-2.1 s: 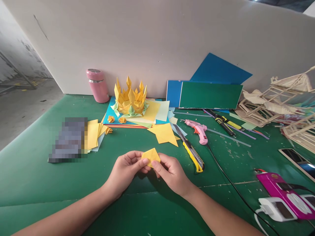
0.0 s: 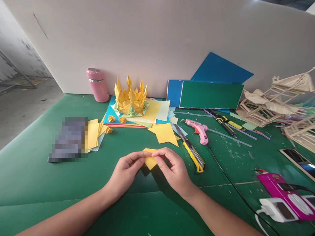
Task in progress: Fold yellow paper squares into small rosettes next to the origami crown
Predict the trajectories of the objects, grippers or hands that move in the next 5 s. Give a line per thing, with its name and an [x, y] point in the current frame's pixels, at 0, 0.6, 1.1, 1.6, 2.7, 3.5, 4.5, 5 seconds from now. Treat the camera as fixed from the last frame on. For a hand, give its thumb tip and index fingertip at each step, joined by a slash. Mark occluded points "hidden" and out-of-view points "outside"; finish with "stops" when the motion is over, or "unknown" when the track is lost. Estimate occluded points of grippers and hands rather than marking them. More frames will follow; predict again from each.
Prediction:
left hand: [149, 158]/[151, 158] [149, 158]/[150, 155] [153, 165]/[153, 158] [153, 163]/[152, 156] [154, 162]/[147, 146] [155, 167]/[153, 163] [152, 162]/[144, 164] [151, 158]/[146, 155]
right hand: [157, 156]/[153, 160] [155, 160]/[153, 165] [156, 158]/[159, 165] [155, 161]/[160, 167] [152, 163]/[157, 153] [156, 163]/[147, 157] [153, 162]/[152, 165] [154, 161]/[152, 163]

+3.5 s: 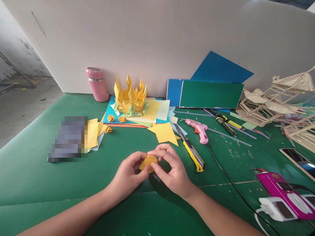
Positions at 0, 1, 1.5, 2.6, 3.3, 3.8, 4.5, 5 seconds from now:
left hand: [154, 167]/[152, 163] [152, 161]/[144, 164] [151, 158]/[146, 155] [150, 161]/[147, 151] [150, 159]/[141, 153] [151, 161]/[142, 154] [152, 160]/[140, 151] [153, 165]/[144, 155]
right hand: [156, 162]/[147, 156] [153, 162]/[152, 165] [153, 161]/[152, 163] [152, 164]/[157, 156] [151, 160]/[153, 158] [150, 163]/[157, 157] [153, 159]/[153, 161] [154, 163]/[153, 166]

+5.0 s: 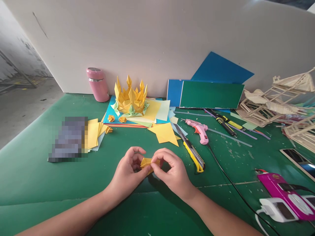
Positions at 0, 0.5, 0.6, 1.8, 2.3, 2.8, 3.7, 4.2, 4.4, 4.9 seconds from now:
folded yellow origami paper: [148, 165] [147, 164] [147, 162] [151, 162] [153, 159] [148, 156] [149, 158] stops
left hand: [153, 165]/[144, 156] [152, 163]/[143, 155] [152, 162]/[142, 155] [154, 162]/[151, 162] [151, 160]/[147, 156] [150, 155]/[153, 157] [155, 160]/[155, 162] [156, 163]/[155, 161] stops
right hand: [154, 163]/[154, 167] [151, 165]/[149, 169] [151, 166]/[149, 168] [155, 161]/[159, 164] [159, 159]/[159, 164] [156, 162]/[147, 163] [154, 158]/[156, 166] [153, 159]/[156, 167] [153, 160]/[157, 166] [154, 158]/[155, 162]

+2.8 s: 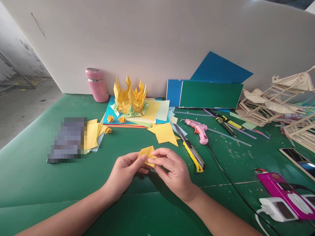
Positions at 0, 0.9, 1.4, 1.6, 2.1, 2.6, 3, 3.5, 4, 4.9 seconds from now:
folded yellow origami paper: [147, 156] [149, 158] [148, 158] [148, 158] [148, 159] [147, 158] [149, 161] [153, 157] [152, 161] [149, 166]
left hand: [150, 155]/[153, 158] [154, 160]/[155, 162] [156, 164]/[155, 161] [156, 164]/[155, 162] [156, 163]/[155, 161] [154, 161]/[152, 160] [155, 164]/[149, 159] [156, 164]/[151, 160] [155, 163]/[146, 165] [153, 160]/[145, 166]
right hand: [155, 162]/[146, 163] [154, 158]/[156, 166] [152, 160]/[156, 167] [153, 160]/[157, 166] [154, 159]/[155, 163] [153, 161]/[151, 160] [151, 167]/[154, 163] [152, 160]/[158, 165] [153, 162]/[156, 159] [155, 164]/[149, 169]

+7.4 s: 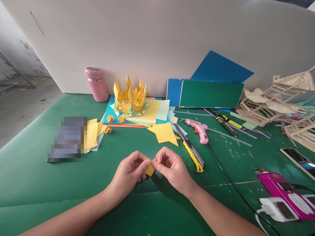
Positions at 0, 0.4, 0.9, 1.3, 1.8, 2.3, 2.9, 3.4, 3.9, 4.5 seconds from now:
folded yellow origami paper: [150, 168] [149, 164] [149, 167] [148, 166] [150, 163] [151, 166] [152, 168] [153, 175] stops
left hand: [153, 160]/[147, 166] [155, 163]/[148, 165] [156, 165]/[149, 168] [154, 162]/[149, 166] [154, 161]/[149, 164] [155, 164]/[149, 168] [151, 163]/[149, 164] [149, 168]/[152, 173] [146, 166]/[146, 174] [146, 166]/[147, 174]
right hand: [152, 161]/[161, 164] [152, 160]/[158, 161] [153, 161]/[152, 166] [154, 163]/[148, 167] [157, 159]/[150, 159] [155, 160]/[156, 167] [151, 165]/[152, 165] [152, 173]/[154, 166] [155, 168]/[151, 169] [154, 172]/[156, 177]

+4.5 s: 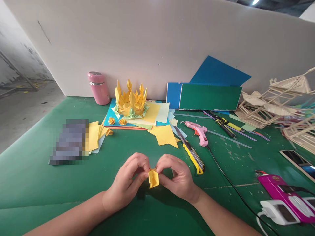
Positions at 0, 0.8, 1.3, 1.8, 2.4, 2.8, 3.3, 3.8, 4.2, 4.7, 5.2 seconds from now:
folded yellow origami paper: [154, 178] [152, 169] [154, 169] [154, 169] [153, 171] [152, 168] [146, 160] [146, 161] [146, 158] [147, 161] [147, 162]
left hand: [147, 168]/[148, 175] [154, 165]/[151, 168] [152, 165]/[150, 168] [156, 172]/[149, 171] [158, 176]/[149, 172] [157, 169]/[148, 169] [145, 164]/[138, 163] [141, 167]/[139, 165] [143, 165]/[140, 165] [144, 166]/[140, 165] [148, 165]/[142, 163]
right hand: [154, 174]/[157, 178] [152, 170]/[157, 167] [152, 169]/[156, 167] [154, 172]/[158, 167] [154, 172]/[158, 168] [148, 170]/[157, 166] [148, 167]/[148, 168] [147, 167]/[151, 170] [149, 163]/[150, 167] [150, 162]/[150, 167] [152, 163]/[150, 166]

